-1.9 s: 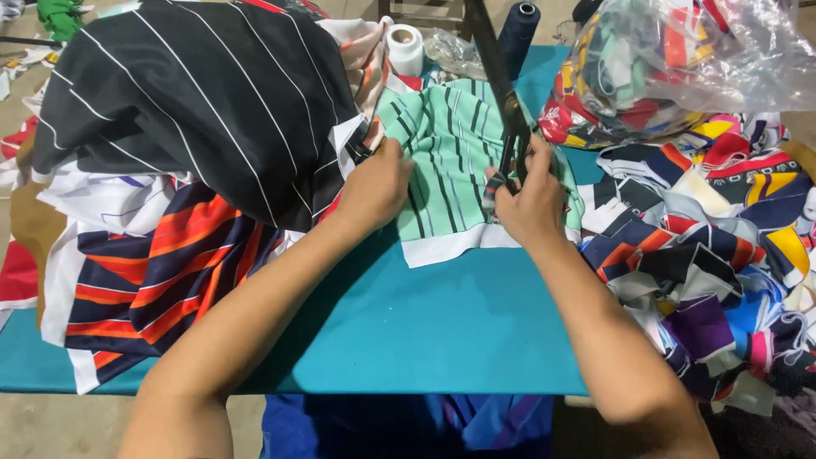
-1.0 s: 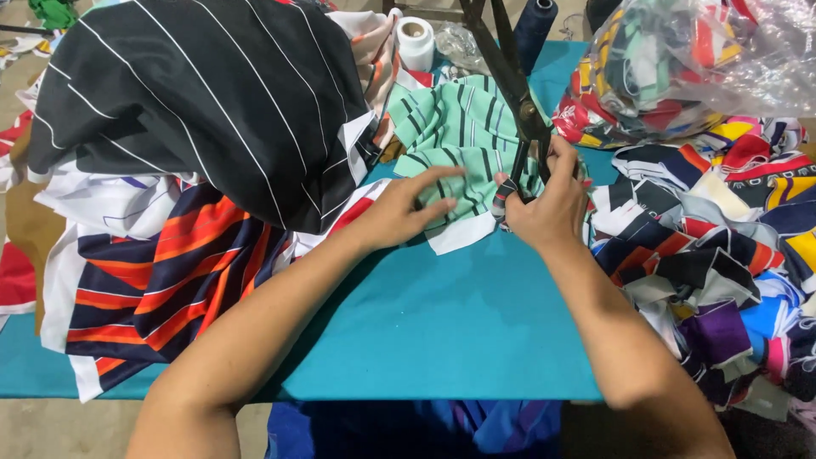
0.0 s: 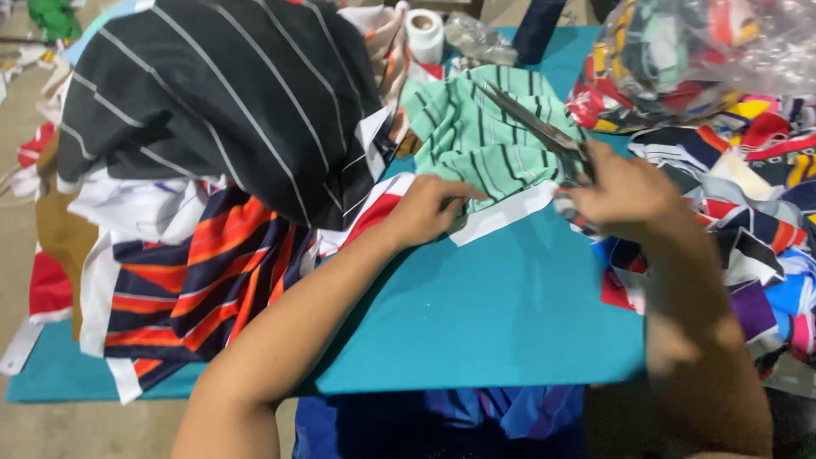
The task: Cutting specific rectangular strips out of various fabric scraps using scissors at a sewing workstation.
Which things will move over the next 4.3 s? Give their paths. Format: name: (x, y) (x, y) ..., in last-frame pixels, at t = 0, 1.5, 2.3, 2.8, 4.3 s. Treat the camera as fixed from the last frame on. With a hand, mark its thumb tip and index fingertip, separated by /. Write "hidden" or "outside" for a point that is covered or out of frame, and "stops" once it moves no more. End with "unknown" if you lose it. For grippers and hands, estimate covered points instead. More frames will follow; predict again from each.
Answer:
large black tailor's scissors: (556, 138) (575, 82) (539, 90) (557, 74) (526, 96)
mint green striped fabric: (491, 143) (510, 151) (470, 146) (479, 145) (478, 122)
left hand: (454, 199)/(487, 201) (468, 187)/(472, 184) (406, 44)/(386, 15) (434, 149)/(421, 144) (508, 177)/(504, 174)
right hand: (560, 191)/(589, 158) (532, 132)/(566, 107) (521, 158)/(543, 112) (535, 139)/(575, 111) (531, 168)/(534, 130)

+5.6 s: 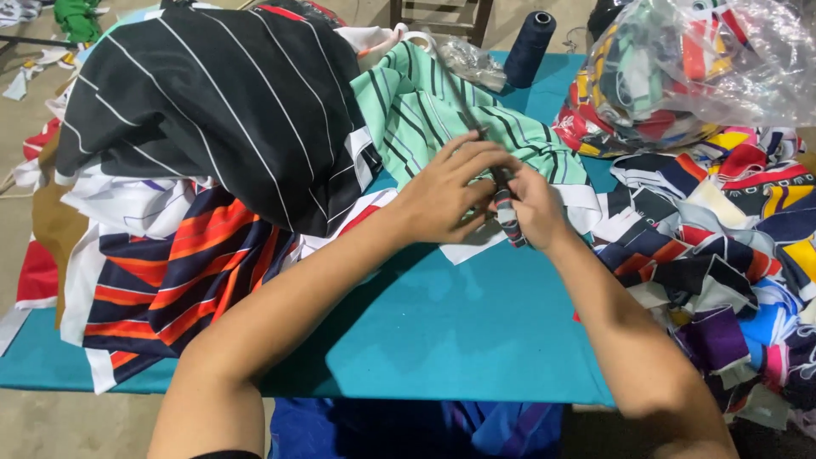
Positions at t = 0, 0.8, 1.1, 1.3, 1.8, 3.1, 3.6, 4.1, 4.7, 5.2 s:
large black tailor's scissors: (482, 143) (495, 132) (489, 135) (493, 140) (535, 117) (524, 123) (522, 121) (530, 117) (529, 120) (521, 125)
mint green striped fabric: (459, 134) (459, 134) (459, 134) (459, 134) (463, 146) (464, 180) (466, 181) (455, 173) (455, 160) (451, 160)
left hand: (493, 208)/(485, 197) (491, 180)/(492, 174) (503, 170)/(499, 173) (312, 8)/(315, 23) (477, 278)/(486, 246) (416, 139)/(382, 96) (372, 102)/(378, 92) (379, 71)/(349, 12) (402, 184)/(372, 190) (438, 197)/(396, 108)
right hand: (489, 202)/(488, 179) (505, 193)/(508, 152) (500, 193)/(501, 153) (496, 196)/(508, 150) (543, 186)/(559, 133) (507, 184)/(523, 153) (503, 184)/(523, 153) (521, 189)/(531, 139) (498, 178)/(534, 133) (493, 182)/(526, 143)

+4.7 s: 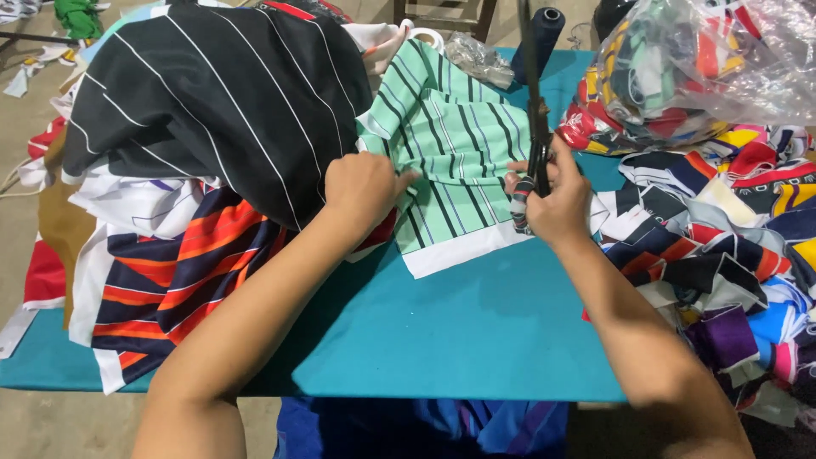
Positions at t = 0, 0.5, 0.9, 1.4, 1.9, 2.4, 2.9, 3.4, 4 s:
left hand: (408, 179)/(377, 185) (445, 193)/(403, 102) (450, 205)/(445, 146) (438, 185)/(438, 149) (416, 172)/(424, 135) (452, 219)/(462, 170) (439, 203)/(466, 194) (431, 197)/(455, 202) (440, 208)/(448, 189)
right hand: (505, 174)/(543, 129) (499, 178)/(534, 138) (512, 172)/(547, 141) (515, 176)/(546, 139) (507, 176)/(543, 142) (509, 173)/(544, 138) (509, 176)/(543, 140) (508, 175)/(546, 142) (500, 171)/(526, 125)

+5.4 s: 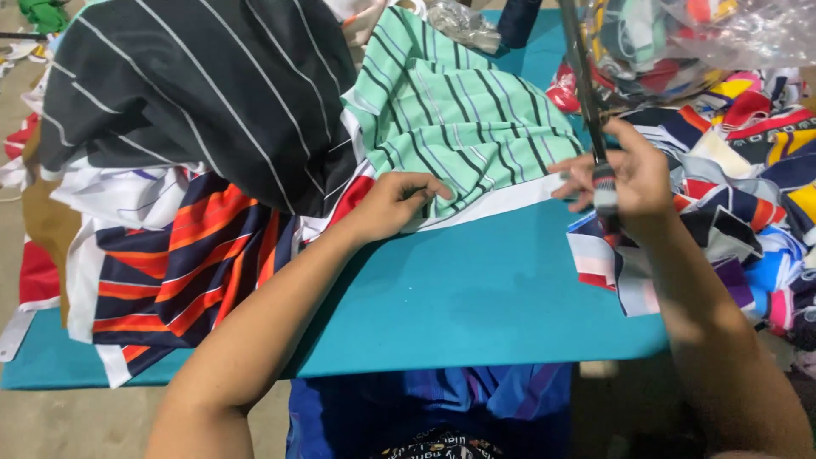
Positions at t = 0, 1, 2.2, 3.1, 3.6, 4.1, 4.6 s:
large black tailor's scissors: (589, 108) (590, 216) (473, 282) (468, 263) stops
left hand: (424, 191)/(450, 198) (425, 178)/(456, 183) (431, 180)/(426, 131) (437, 198)/(432, 131) (428, 168)/(435, 140) (435, 199)/(437, 135) (435, 203)/(436, 135)
right hand: (568, 176)/(575, 124) (623, 259)/(584, 248) (508, 343)/(473, 298) (474, 312)/(461, 275) (479, 310)/(461, 278) (481, 323)/(464, 280) (463, 325)/(459, 278)

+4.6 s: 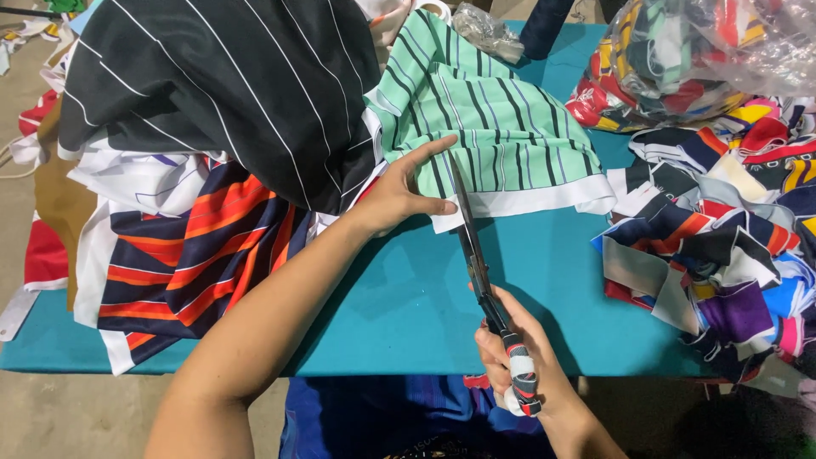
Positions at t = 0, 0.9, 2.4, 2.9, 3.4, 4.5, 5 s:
large black tailor's scissors: (477, 272) (477, 272) (477, 270) (480, 271) (483, 269) (516, 117) (504, 132)
left hand: (452, 208)/(456, 141) (452, 194)/(454, 138) (455, 214)/(462, 142) (458, 224)/(462, 139) (456, 207)/(449, 131) (433, 182)/(439, 132) (426, 160)/(432, 132)
right hand: (474, 332)/(470, 284) (473, 334)/(471, 285) (475, 332)/(470, 286) (474, 329)/(471, 284) (483, 336)/(481, 284) (516, 194)/(531, 127) (523, 208)/(526, 141)

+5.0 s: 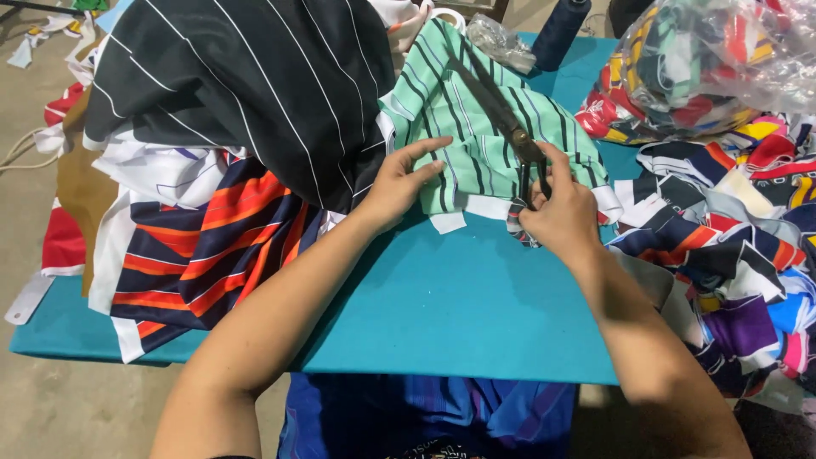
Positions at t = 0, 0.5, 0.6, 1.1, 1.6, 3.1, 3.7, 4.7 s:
large black tailor's scissors: (519, 138) (543, 152) (530, 178) (518, 205) (458, 208) (449, 206) stops
left hand: (440, 163)/(448, 135) (431, 154)/(435, 126) (428, 153)/(425, 118) (424, 155)/(419, 109) (426, 157)/(404, 92) (435, 179)/(414, 96) (425, 150)/(409, 94) (425, 164)/(405, 87)
right hand: (534, 214)/(540, 148) (595, 197)/(528, 175) (613, 205)/(520, 192) (589, 223)/(509, 215) (492, 247)/(451, 220) (474, 276)/(440, 230) (468, 280)/(441, 233) (479, 276)/(439, 230)

